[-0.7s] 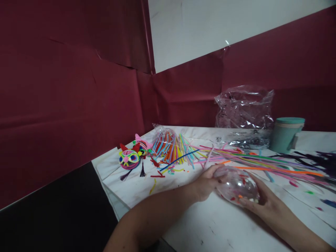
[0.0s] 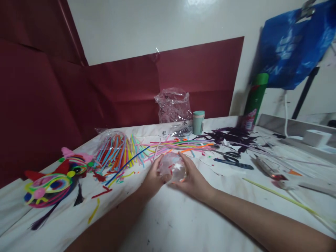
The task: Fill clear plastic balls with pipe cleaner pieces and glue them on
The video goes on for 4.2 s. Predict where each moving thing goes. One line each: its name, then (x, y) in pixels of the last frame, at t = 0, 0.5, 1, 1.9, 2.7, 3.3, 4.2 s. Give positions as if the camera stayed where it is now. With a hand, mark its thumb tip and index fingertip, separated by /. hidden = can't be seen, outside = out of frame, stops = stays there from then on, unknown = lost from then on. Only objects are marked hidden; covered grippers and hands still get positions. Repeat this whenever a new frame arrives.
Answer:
left hand: (172, 175)/(165, 155) (175, 181)/(163, 153) (170, 175)/(161, 150) (173, 178)/(166, 155) (176, 182)/(164, 155) (172, 177)/(164, 156) (174, 180)/(164, 157)
right hand: (173, 183)/(178, 153) (176, 181)/(178, 153) (176, 177)/(181, 149) (172, 183)/(177, 156) stops

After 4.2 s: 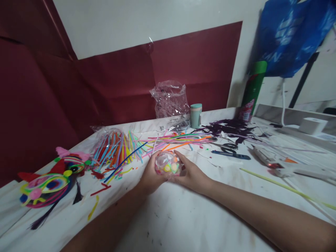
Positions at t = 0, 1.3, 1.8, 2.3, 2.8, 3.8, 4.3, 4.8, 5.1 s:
clear plastic ball with colorful bits: (168, 165) (165, 163) (166, 163) (165, 163) (166, 162) (164, 161) (164, 161) (160, 158) (161, 158)
left hand: (171, 174)/(161, 152) (169, 172)/(159, 150) (168, 172)/(161, 150) (169, 173)/(161, 151) (169, 172)/(161, 150) (169, 170)/(160, 149) (170, 172)/(161, 149) (165, 167)/(156, 148) (164, 165)/(155, 148)
right hand: (170, 179)/(173, 151) (178, 169)/(175, 167) (177, 171)/(176, 169) (178, 170)/(179, 170) (177, 169)/(177, 169) (177, 167)/(178, 171) (177, 167)/(178, 171) (181, 158)/(181, 161) (183, 158)/(182, 157)

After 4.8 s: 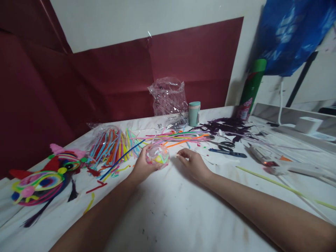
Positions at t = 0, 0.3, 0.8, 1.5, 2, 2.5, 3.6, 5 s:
clear plastic ball with colorful bits: (157, 156) (158, 156) (162, 158) stops
left hand: (161, 164)/(153, 146) (161, 163)/(152, 146) (167, 167)/(155, 146) (166, 169)/(158, 147) (168, 170)/(161, 148) stops
right hand: (178, 156)/(178, 159) (180, 156)/(179, 155) (175, 163)/(171, 161) (173, 167)/(170, 163) (173, 167)/(173, 167) (173, 167)/(175, 172) (171, 168)/(172, 172) (172, 167)/(169, 169)

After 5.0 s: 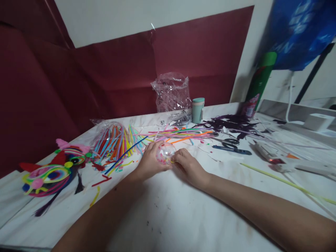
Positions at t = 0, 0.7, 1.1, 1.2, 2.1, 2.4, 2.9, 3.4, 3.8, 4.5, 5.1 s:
small yellow fuzzy piece: hidden hidden hidden hidden (175, 160) (175, 159) (176, 159) (176, 159) (176, 158) (175, 159) (186, 144)
left hand: (170, 166)/(165, 143) (168, 167)/(165, 144) (169, 162)/(164, 143) (169, 163)/(165, 144) (168, 164)/(162, 142) (168, 162)/(161, 141) (169, 165)/(164, 143) (171, 165)/(162, 142) (171, 166)/(162, 144) (169, 165)/(162, 144) (163, 158)/(157, 141)
right hand: (175, 162)/(172, 164) (175, 162)/(175, 166) (174, 160)/(180, 165) (175, 161)/(180, 166) (179, 162)/(183, 169) (176, 160)/(181, 168) (177, 160)/(186, 167) (178, 160)/(186, 168) (179, 161)/(186, 169) (180, 163)/(187, 170) (186, 142)/(188, 153)

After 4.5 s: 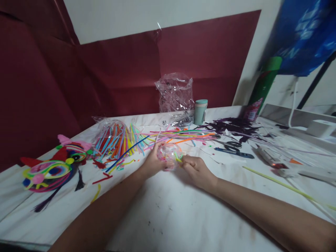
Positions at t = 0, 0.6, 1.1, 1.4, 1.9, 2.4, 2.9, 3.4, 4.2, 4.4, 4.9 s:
small yellow fuzzy piece: (178, 160) (189, 145) hidden hidden hidden hidden hidden hidden hidden hidden hidden
left hand: (172, 165)/(165, 144) (166, 158)/(160, 141) (170, 163)/(162, 139) (172, 164)/(162, 140) (171, 165)/(162, 140) (170, 159)/(162, 146) (172, 161)/(160, 146) (174, 165)/(161, 144) (172, 161)/(159, 143) (174, 161)/(158, 142) (175, 161)/(159, 143)
right hand: (184, 164)/(191, 171) (190, 143)/(191, 155) (186, 150)/(183, 148) (179, 158)/(175, 148) (181, 155)/(179, 145) (184, 156)/(182, 155) (184, 156)/(180, 155) (183, 156)/(183, 159) (183, 157)/(181, 159) (182, 158)/(180, 160) (180, 159)/(177, 162)

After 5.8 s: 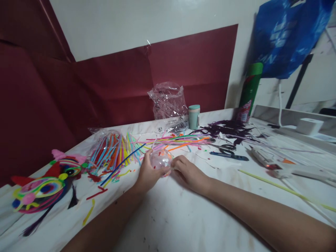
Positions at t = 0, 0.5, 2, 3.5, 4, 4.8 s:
clear plastic ball with colorful bits: (161, 162) (161, 163) (161, 164) (165, 175) (145, 153) (148, 153)
left hand: (167, 168)/(154, 150) (161, 164)/(156, 150) (166, 172)/(155, 150) (160, 184)/(163, 158) (143, 155)/(140, 142) (154, 159)/(139, 145)
right hand: (175, 170)/(172, 170) (175, 159)/(178, 162) (178, 169)/(176, 172) (179, 158)/(183, 161) (177, 162)/(178, 164) (167, 148)/(166, 146)

